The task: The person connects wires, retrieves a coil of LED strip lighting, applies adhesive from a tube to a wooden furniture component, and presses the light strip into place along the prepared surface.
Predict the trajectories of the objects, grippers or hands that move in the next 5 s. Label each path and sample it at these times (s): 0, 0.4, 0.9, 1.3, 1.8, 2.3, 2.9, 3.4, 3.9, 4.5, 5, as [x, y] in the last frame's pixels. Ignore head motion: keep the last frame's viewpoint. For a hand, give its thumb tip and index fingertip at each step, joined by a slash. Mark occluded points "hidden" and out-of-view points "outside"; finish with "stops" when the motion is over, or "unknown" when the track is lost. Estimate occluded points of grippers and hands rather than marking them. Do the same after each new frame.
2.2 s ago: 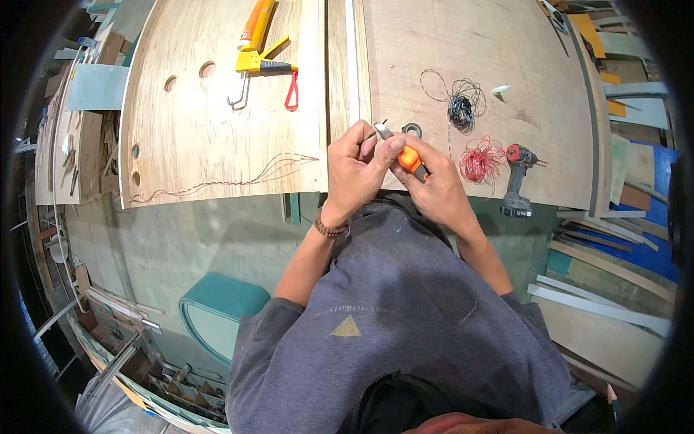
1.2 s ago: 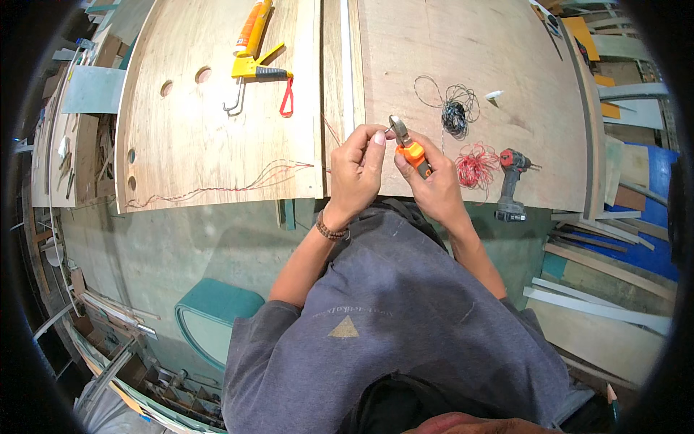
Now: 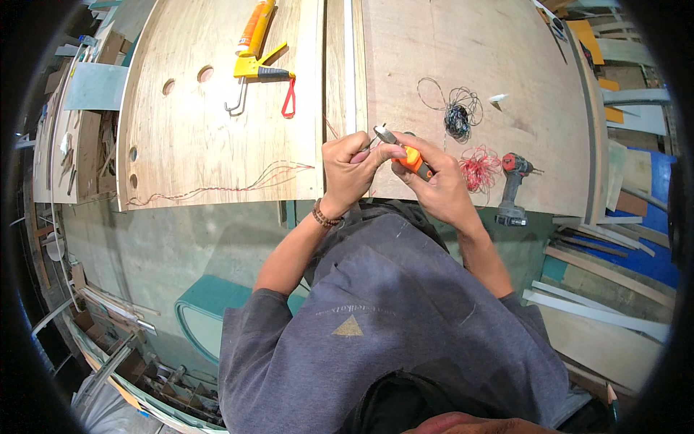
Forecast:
orange-handled cutting pliers: [409, 156] [444, 136] [438, 159] [438, 171] stops
thin red and black wire leads: [372, 140] [353, 129] [368, 153] [349, 151] [352, 159] [367, 154] [368, 151] [373, 146] [368, 153] [388, 158] [390, 166]
left hand: [397, 148]/[353, 164] [376, 132]/[345, 152] [352, 125]/[359, 124] [303, 118]/[312, 114] [349, 170]/[351, 170] [361, 180]/[368, 172] [359, 170]/[364, 160] [369, 163]/[375, 152] [354, 135]/[341, 127] [367, 148]/[375, 132] [386, 179]/[384, 171]
right hand: [396, 168]/[392, 132] [431, 140]/[433, 129] [432, 169]/[444, 154] [413, 156]/[415, 147] [364, 165]/[363, 156] [383, 173]/[384, 180] [377, 164]/[377, 168] [380, 156]/[388, 149] [463, 134]/[455, 135] [394, 128]/[392, 121] [394, 170]/[396, 164]

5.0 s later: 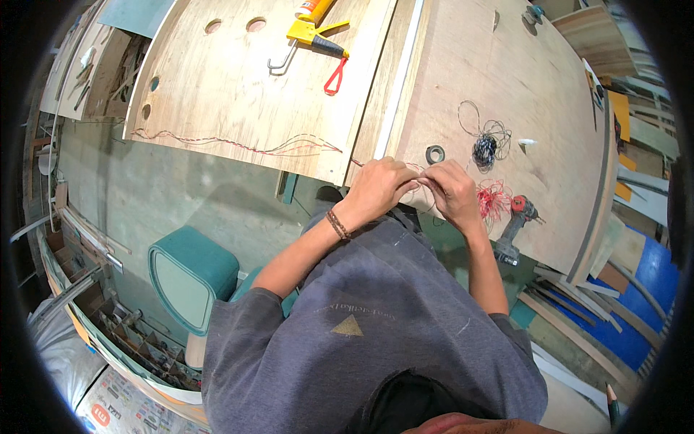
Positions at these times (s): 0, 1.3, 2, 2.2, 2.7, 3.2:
thin red and black wire leads: [419, 175] [409, 153] [412, 157] [403, 165] [406, 168] [402, 175]
left hand: [411, 186]/[412, 177] [431, 198]/[433, 194] [442, 200]/[448, 195] [444, 194]/[447, 192] [391, 173]/[392, 146] [395, 172]/[396, 164]
right hand: [424, 179]/[427, 175] [446, 193]/[450, 193] [456, 198]/[459, 199] [459, 196]/[456, 199] [432, 172]/[448, 138] [407, 167]/[407, 160]

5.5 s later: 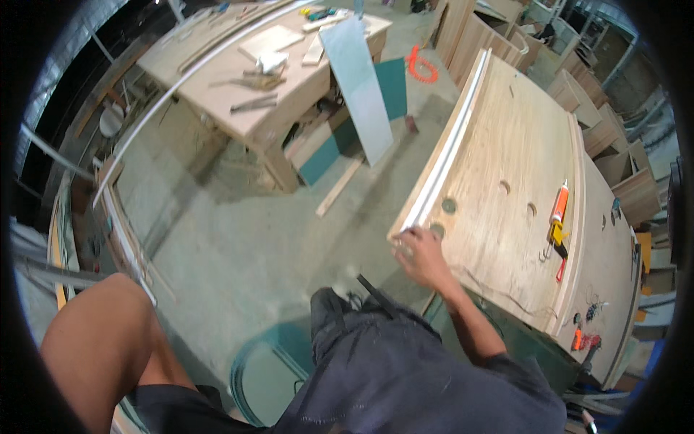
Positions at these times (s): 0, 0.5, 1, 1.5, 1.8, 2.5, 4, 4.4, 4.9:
right hand: [398, 254]/[397, 240] [395, 162]/[402, 158] [455, 115]/[460, 115] [466, 44]/[468, 44] [466, 34]/[468, 34] [417, 4]/[418, 5] outside outside [472, 5]/[472, 7]

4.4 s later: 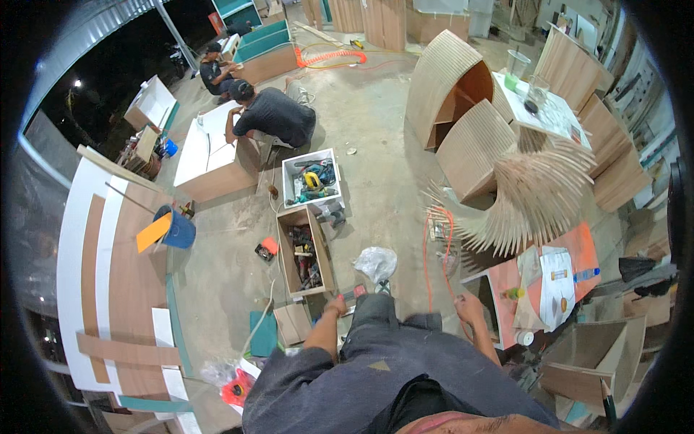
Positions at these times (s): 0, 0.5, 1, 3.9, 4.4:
left hand: [346, 306]/[341, 307] [352, 133]/[348, 140] [343, 119]/[340, 123] [554, 42]/[553, 43] [569, 50]/[568, 51]
right hand: [457, 299]/[459, 298] [440, 213]/[443, 217] [415, 74]/[416, 78] [561, 64]/[560, 64] [591, 58]/[592, 61]

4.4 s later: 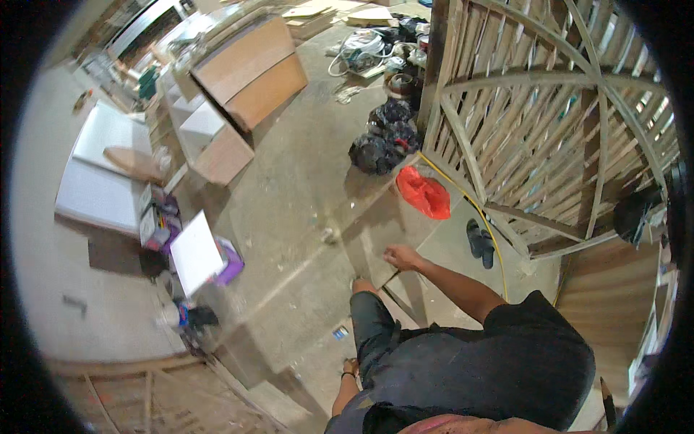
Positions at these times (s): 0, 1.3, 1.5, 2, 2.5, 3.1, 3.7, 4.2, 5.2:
left hand: [359, 354]/[358, 354] [287, 84]/[284, 90] [288, 69]/[287, 74] [310, 40]/[305, 46] [345, 40]/[344, 43] [360, 44]/[359, 49] stops
right hand: [382, 254]/[383, 249] [359, 71]/[364, 77] [362, 75]/[365, 81] [373, 47]/[375, 51] [395, 51]/[398, 55] [395, 36]/[394, 40] [394, 35]/[396, 37] [399, 36]/[401, 37] [405, 49]/[405, 52]

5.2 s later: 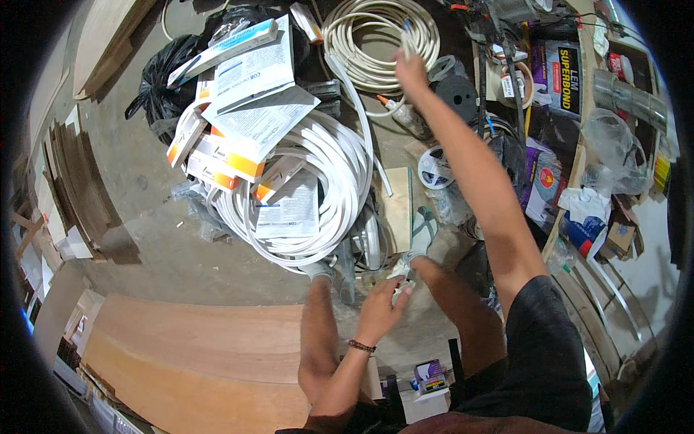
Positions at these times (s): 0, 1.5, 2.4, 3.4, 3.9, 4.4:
coil of cream-white cable: [381, 43] [367, 50] [401, 67] outside hidden hidden
left hand: [408, 291]/[401, 279] [408, 301]/[399, 288] [411, 278]/[402, 266] outside/[551, 426] unknown
right hand: [395, 53]/[395, 59] [367, 107]/[372, 88] [396, 90]/[398, 91] outside unknown

